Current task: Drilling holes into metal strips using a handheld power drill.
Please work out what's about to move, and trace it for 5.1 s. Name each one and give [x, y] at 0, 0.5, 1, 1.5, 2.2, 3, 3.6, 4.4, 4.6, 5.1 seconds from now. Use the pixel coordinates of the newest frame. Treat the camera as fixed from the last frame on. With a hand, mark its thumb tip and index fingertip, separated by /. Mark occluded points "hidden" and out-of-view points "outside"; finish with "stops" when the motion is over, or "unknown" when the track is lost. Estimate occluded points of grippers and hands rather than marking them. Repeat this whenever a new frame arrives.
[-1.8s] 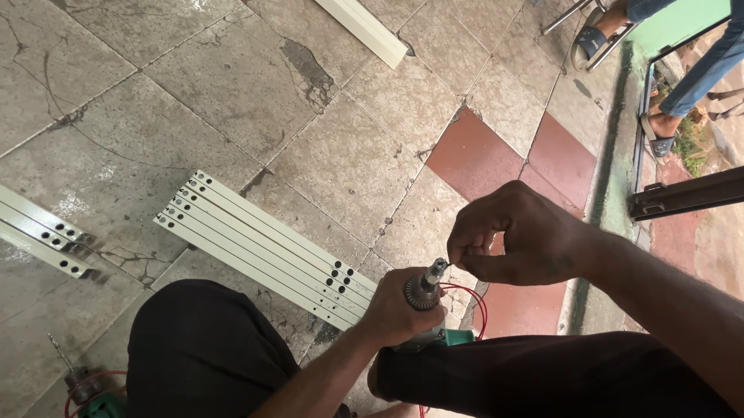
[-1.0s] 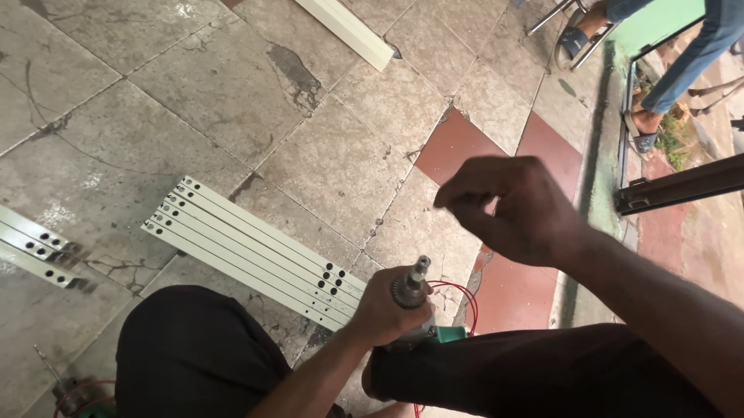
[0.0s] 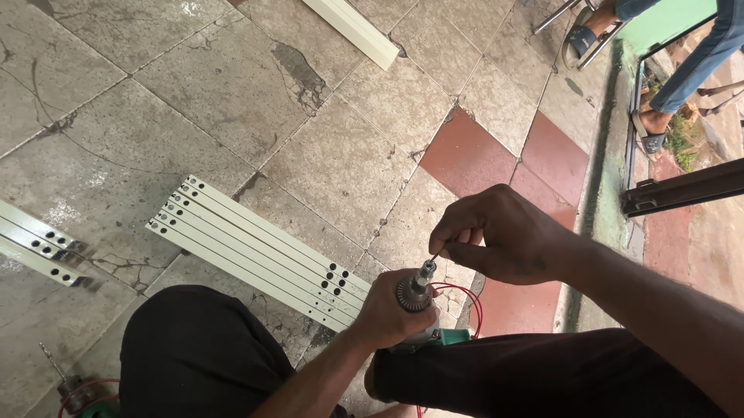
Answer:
small thin metal pin: [435, 255] [440, 269] [433, 244] [437, 259] [419, 249] [428, 230] [433, 225] [436, 234] [437, 236] [439, 242]
left hand: [436, 313]/[431, 301] [438, 324]/[437, 310] [435, 312]/[428, 300] [436, 307]/[429, 297] [428, 295]/[420, 289] [437, 300]/[424, 298] [438, 303]/[426, 302] stops
right hand: [447, 250]/[430, 245] [446, 260]/[436, 261] [452, 247]/[440, 243] [454, 262]/[445, 256] [434, 260]/[433, 255] [430, 262]/[431, 247] [447, 241]/[437, 235] [429, 264]/[435, 251] [435, 263]/[436, 249] [453, 243]/[442, 231]

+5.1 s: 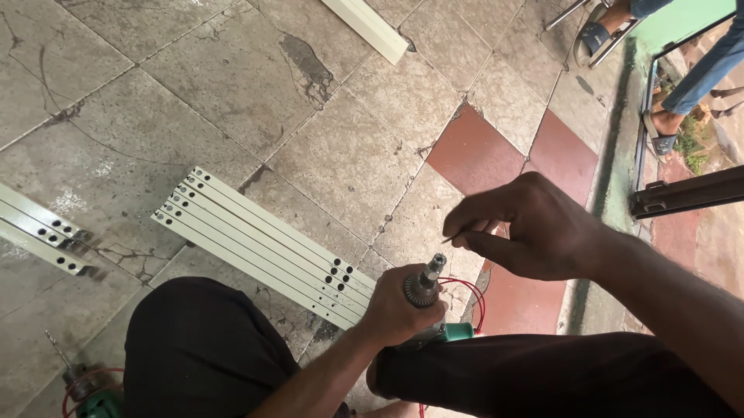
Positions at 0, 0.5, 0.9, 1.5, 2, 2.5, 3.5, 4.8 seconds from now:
small thin metal pin: [449, 239] [449, 264] [444, 265] [453, 262] [451, 263] [457, 253] [468, 232] [449, 271]
right hand: [463, 240]/[452, 228] [456, 256]/[444, 255] [452, 268]/[443, 259] [457, 253]/[448, 247] [460, 256]/[452, 249] [455, 278]/[453, 275] [487, 228]/[475, 220] [468, 275]/[461, 266]

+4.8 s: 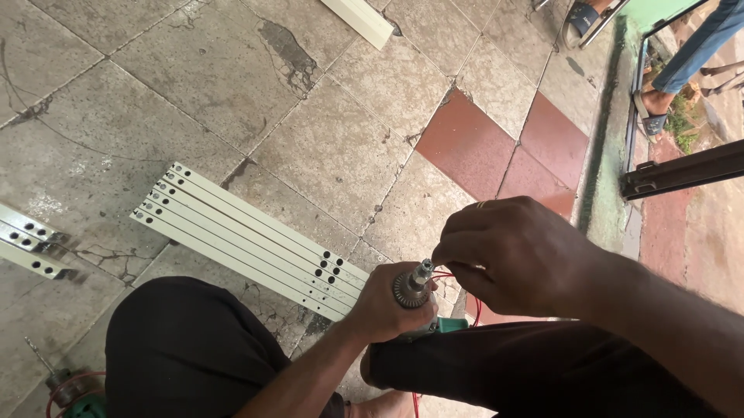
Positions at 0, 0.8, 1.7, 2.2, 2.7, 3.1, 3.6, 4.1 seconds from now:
small thin metal pin: [432, 266] hidden hidden [433, 259] [432, 257] [425, 252] [417, 247] [414, 242]
left hand: [435, 310]/[430, 292] [432, 306]/[429, 293] [434, 307]/[428, 297] [432, 302]/[427, 288] [431, 301]/[427, 289] [431, 297]/[423, 291] [424, 289]/[420, 280] [422, 287]/[414, 281]
right hand: [451, 269]/[445, 260] [448, 269]/[448, 261] [448, 220]/[442, 219] [443, 263]/[433, 248] [438, 260]/[431, 247] [445, 264]/[447, 259] [425, 248]/[428, 256] [423, 244]/[429, 250]

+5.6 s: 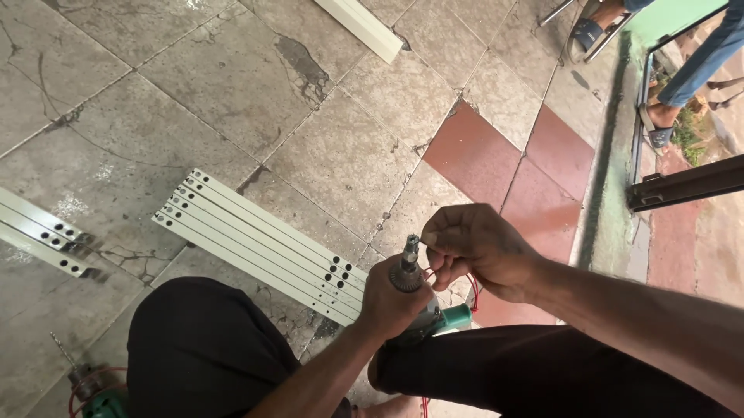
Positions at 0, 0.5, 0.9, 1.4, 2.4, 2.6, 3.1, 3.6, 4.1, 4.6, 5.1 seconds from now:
green power drill with wide cutter bit: [409, 295] [417, 301] [420, 302] [424, 308] [430, 308] [429, 306] [434, 309] [425, 304] [426, 303] [436, 317] [431, 302]
small thin metal pin: [421, 240] [440, 237] hidden hidden hidden hidden hidden [443, 282] [448, 280] [453, 279] [458, 278]
left hand: [428, 288]/[423, 284] [436, 298]/[429, 294] [439, 302]/[434, 292] [442, 310]/[435, 302] [445, 321]/[439, 309] [446, 317]/[443, 304] [445, 328]/[441, 313] [435, 329]/[437, 313] [435, 330]/[443, 311] [436, 346]/[440, 327] [437, 328]/[442, 311]
right hand: [428, 238]/[426, 249] [445, 233]/[444, 233] [442, 266]/[434, 250] [452, 252]/[436, 240] [468, 284]/[461, 279] [465, 281]/[459, 274] [466, 285]/[448, 282] [456, 280]/[446, 281] [460, 278]/[443, 272] [455, 293]/[446, 299] [467, 277]/[462, 278]

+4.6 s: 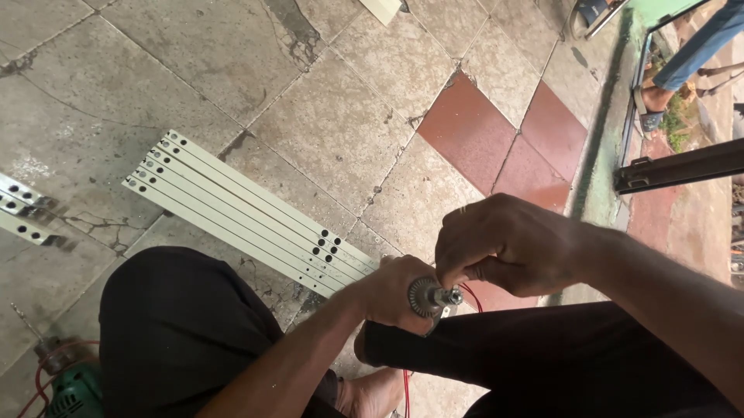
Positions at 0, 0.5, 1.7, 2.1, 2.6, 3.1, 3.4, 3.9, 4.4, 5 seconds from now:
green power drill with wide cutter bit: [427, 300] [423, 284] [415, 278] [417, 276] [414, 274] [415, 270] [414, 267] [413, 264] [409, 254] [409, 248]
small thin metal pin: [450, 261] [455, 260] hidden [449, 238] [442, 243] hidden hidden hidden [432, 190] [439, 197]
left hand: [427, 329]/[431, 309] [429, 311]/[434, 293] [431, 293]/[428, 285] [433, 292]/[427, 281] [432, 287]/[426, 278] [437, 277]/[421, 269] [438, 271]/[419, 267] [438, 266]/[416, 262] [434, 251]/[411, 236] [433, 256]/[413, 241]
right hand: [454, 276]/[443, 282] [465, 259]/[458, 260] [458, 233]/[442, 217] [467, 232]/[454, 222] [454, 241]/[445, 230] [443, 245]/[438, 235] [439, 233]/[439, 222] [449, 223]/[449, 216] [442, 197]/[448, 205] [445, 207]/[456, 215]

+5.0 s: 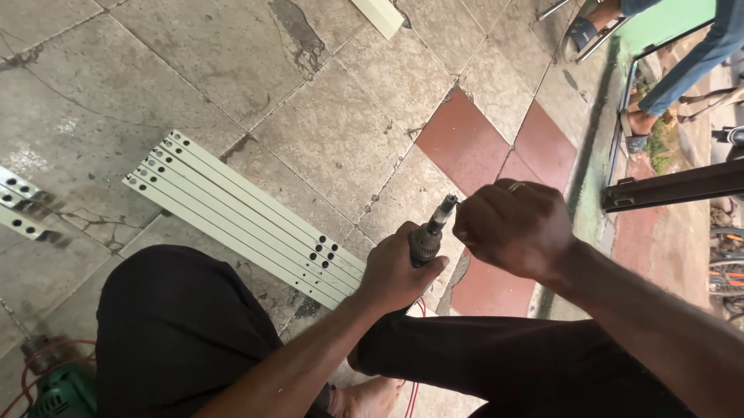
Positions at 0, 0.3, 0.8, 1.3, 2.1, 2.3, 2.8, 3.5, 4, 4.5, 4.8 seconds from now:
small thin metal pin: [458, 202] [441, 200] [451, 196] [438, 193] [442, 206] [442, 209] [438, 205] [432, 201] [444, 206] [445, 210] [446, 214]
left hand: [446, 261]/[426, 245] [439, 256]/[419, 238] [443, 256]/[423, 240] [440, 252]/[418, 238] [431, 262]/[424, 253] [431, 263]/[423, 257] [433, 261]/[423, 250] [427, 257]/[417, 247] [429, 262]/[421, 255] stops
right hand: [464, 212]/[474, 221] [448, 206]/[450, 210] [464, 196]/[469, 194] [444, 197]/[443, 198] [451, 206]/[451, 204] [454, 208]/[452, 201] [452, 215]/[458, 215] [443, 197]/[437, 202] [453, 197]/[453, 202] [455, 206]/[455, 201] [455, 209]/[455, 204]

